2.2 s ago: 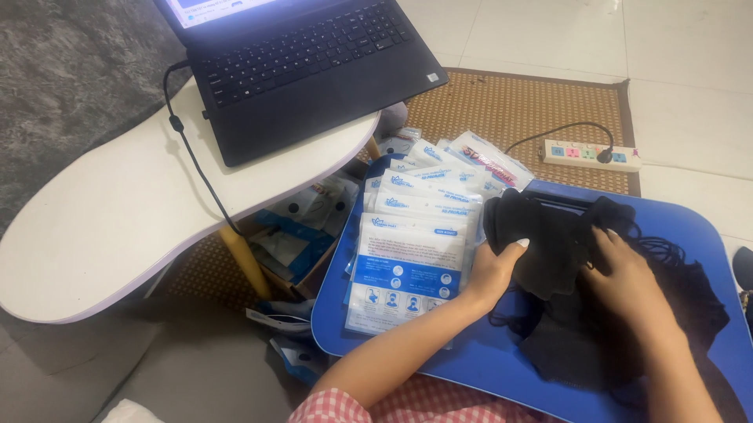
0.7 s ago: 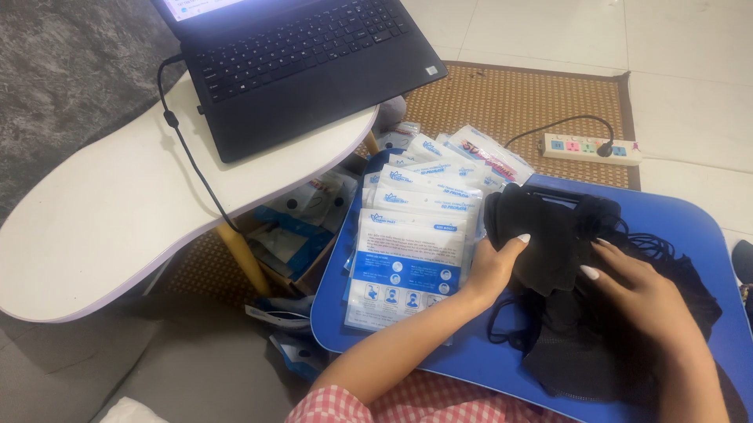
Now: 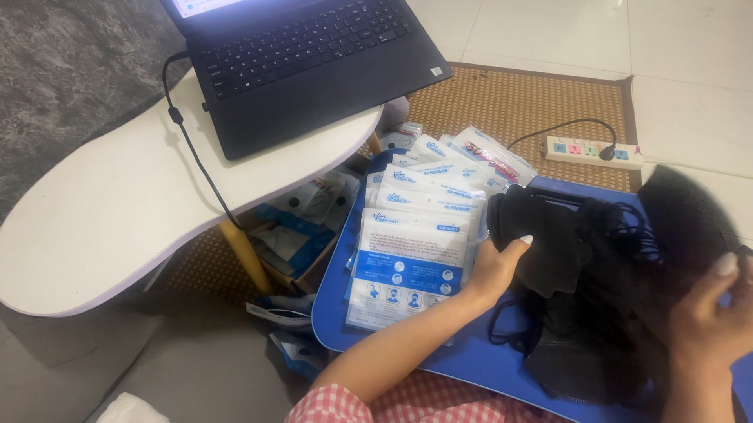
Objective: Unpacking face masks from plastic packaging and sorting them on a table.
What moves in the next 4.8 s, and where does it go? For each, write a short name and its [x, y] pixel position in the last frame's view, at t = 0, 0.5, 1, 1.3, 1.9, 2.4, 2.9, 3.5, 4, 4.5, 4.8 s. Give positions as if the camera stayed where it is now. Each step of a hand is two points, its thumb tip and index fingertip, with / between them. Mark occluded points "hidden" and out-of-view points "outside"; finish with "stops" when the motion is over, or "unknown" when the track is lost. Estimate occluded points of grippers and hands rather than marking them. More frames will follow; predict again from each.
stack of black face masks: [539, 241] [551, 247] [548, 241] [549, 241] [559, 255] [550, 277] [548, 274] [546, 270] [578, 276] [587, 273] [591, 277]
left hand: [527, 236]/[508, 265] [535, 236]/[533, 252] [529, 226]/[534, 239] [530, 228]/[546, 232] [547, 244]/[559, 241] [525, 241]/[534, 233] [510, 213]/[537, 228] [505, 213]/[532, 235] [561, 230]/[572, 227] [583, 241]/[597, 230] [588, 240]/[600, 225]
right hand: [727, 257]/[691, 277] [635, 266]/[620, 242] [581, 279]/[560, 267] [568, 277]/[550, 278] [554, 277]/[546, 304] [541, 303]/[518, 289] [543, 285]/[520, 289] [523, 295]/[509, 316] [561, 305]/[528, 289] [556, 295]/[548, 312] [573, 285]/[556, 333]

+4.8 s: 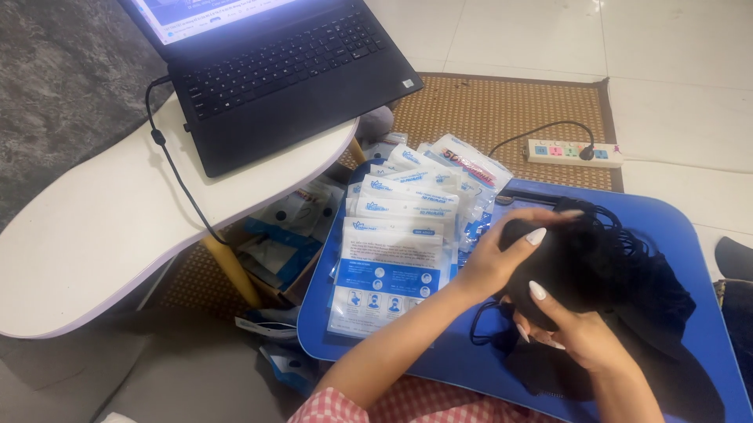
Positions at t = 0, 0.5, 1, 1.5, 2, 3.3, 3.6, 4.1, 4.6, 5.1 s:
stack of black face masks: [548, 270] [527, 262] [566, 259] [571, 259] [586, 258] [537, 282] [549, 290] [579, 311] [561, 283] [567, 285]
white and blue plastic mask pouch: [386, 280] [386, 280] [387, 284] [396, 290] [492, 211] [501, 203] [507, 212] [519, 207] [528, 193] [508, 192]
left hand: [540, 235]/[551, 220] [520, 240]/[517, 235] [416, 271]/[412, 242] [409, 239]/[410, 227] [456, 205]/[446, 211] [486, 236]/[466, 222] [489, 233]/[448, 201] [489, 240]/[498, 230] [495, 241]/[507, 218] [506, 244]/[518, 227]
right hand: [533, 280]/[522, 328] [514, 301]/[547, 237] [575, 266]/[549, 285] [582, 264]/[558, 281] [581, 291]/[544, 301] [548, 296]/[537, 296] [564, 306]/[559, 290] [587, 346]/[604, 313] [562, 307]/[573, 262] [553, 307]/[535, 300]

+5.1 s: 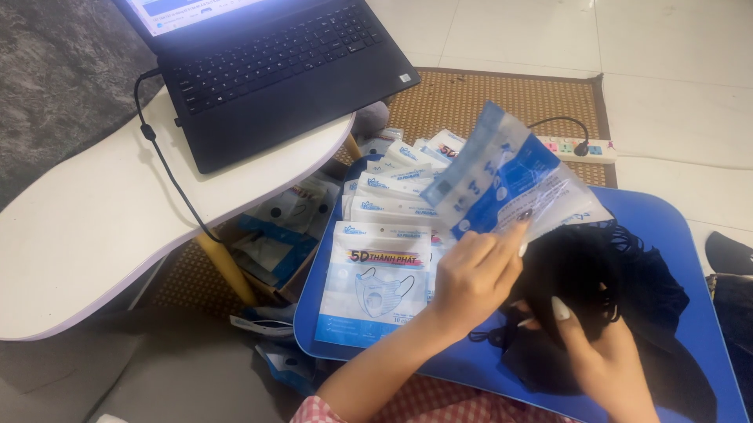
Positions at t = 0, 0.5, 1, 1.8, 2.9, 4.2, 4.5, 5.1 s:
white and blue plastic mask pouch: [512, 188] [515, 205] [525, 217] [573, 230] [509, 278] [552, 244] [537, 256] [116, 243]
left hand: [510, 241]/[523, 224] [540, 260]/[561, 243] [552, 278]/[576, 260] [543, 323]/[569, 274] [513, 269]/[513, 234] [496, 234]/[512, 221] [518, 243]/[521, 232] [147, 285]/[57, 342]
right hand: [556, 304]/[537, 297] [568, 286]/[553, 295] [569, 295]/[561, 278] [583, 273]/[572, 246] [519, 297]/[551, 245] [578, 276]/[586, 242] [561, 279]/[557, 273] [619, 271]/[652, 241]

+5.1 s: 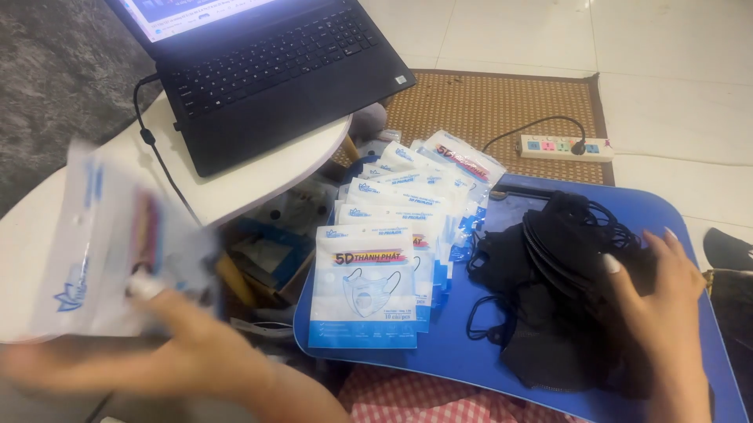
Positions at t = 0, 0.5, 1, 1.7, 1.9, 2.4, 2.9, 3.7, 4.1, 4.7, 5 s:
white and blue plastic mask pouch: [118, 247] [250, 323] stops
stack of black face masks: hidden hidden hidden hidden hidden hidden hidden [547, 245] [568, 239] [503, 226] [494, 215]
left hand: [147, 285]/[62, 339] [485, 196]/[492, 185] [498, 223]/[513, 223] [499, 226]/[513, 225] [499, 227]/[512, 226] [499, 227]/[513, 227] [499, 227]/[512, 227] [499, 228]/[512, 227] [499, 225]/[513, 224] [493, 224]/[494, 238] [475, 211]/[484, 216]
right hand: [609, 267]/[641, 236] [539, 260]/[565, 219] [548, 252]/[548, 229] [556, 250]/[551, 236] [549, 257]/[552, 234] [553, 258]/[551, 236] [548, 261]/[550, 236] [558, 264]/[554, 228] [597, 237]/[598, 215] [528, 266]/[519, 233] [545, 269]/[547, 233]

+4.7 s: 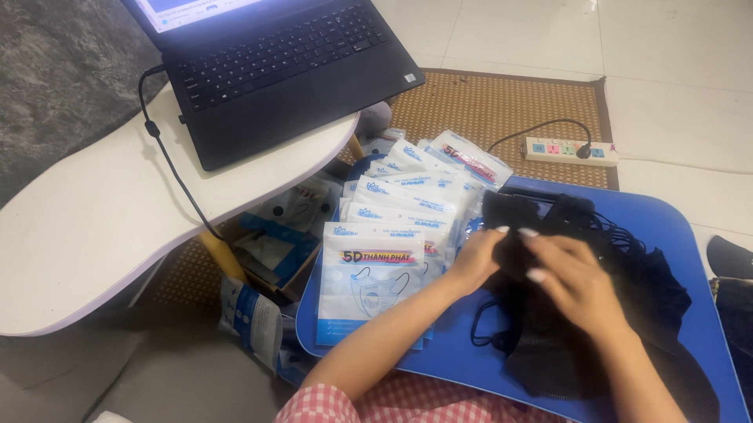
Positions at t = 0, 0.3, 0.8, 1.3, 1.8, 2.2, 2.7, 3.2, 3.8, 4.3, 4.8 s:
stack of black face masks: [513, 229] [503, 218] [505, 220] [506, 221] [506, 222] [505, 222] [506, 222] [525, 229] [524, 226] [530, 260] [515, 212]
left hand: [503, 227]/[503, 242] [485, 214]/[494, 218] [484, 211]/[492, 214] [486, 211]/[493, 222] [486, 212]/[489, 221] [486, 213]/[490, 228] [488, 212]/[493, 228] [496, 216]/[520, 229] [503, 219]/[516, 250] [509, 230]/[523, 226] [499, 218]/[506, 237]
right hand: [539, 271]/[530, 237] [555, 274]/[557, 237] [559, 273]/[559, 242] [558, 276]/[557, 243] [556, 280]/[553, 244] [566, 271]/[556, 241] [657, 235]/[665, 221] [538, 271]/[525, 240] [542, 257]/[527, 277] [511, 280]/[513, 307] [545, 260]/[547, 240]

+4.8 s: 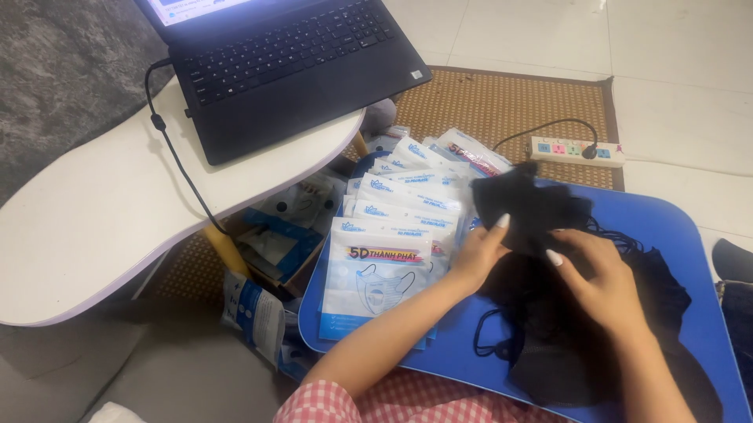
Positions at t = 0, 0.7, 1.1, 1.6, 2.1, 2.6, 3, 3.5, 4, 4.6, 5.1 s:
stack of black face masks: [521, 211] [515, 210] [513, 213] [513, 212] [531, 222] [530, 225] [495, 210] stops
left hand: [505, 217]/[511, 236] [497, 215]/[508, 220] [498, 216]/[509, 222] [498, 216]/[505, 228] [520, 229]/[507, 260] [522, 243]/[532, 263] [488, 211]/[479, 249] [490, 213]/[483, 251] [493, 215]/[486, 253] [494, 214]/[483, 254] [492, 214]/[485, 248]
right hand: [551, 260]/[552, 239] [550, 279]/[550, 242] [557, 271]/[549, 244] [602, 251]/[602, 242] [557, 254]/[557, 225] [521, 270]/[532, 222] [532, 287]/[537, 237] [535, 282]/[535, 242] [541, 278]/[537, 242] [546, 273]/[541, 241] [589, 255]/[591, 241]

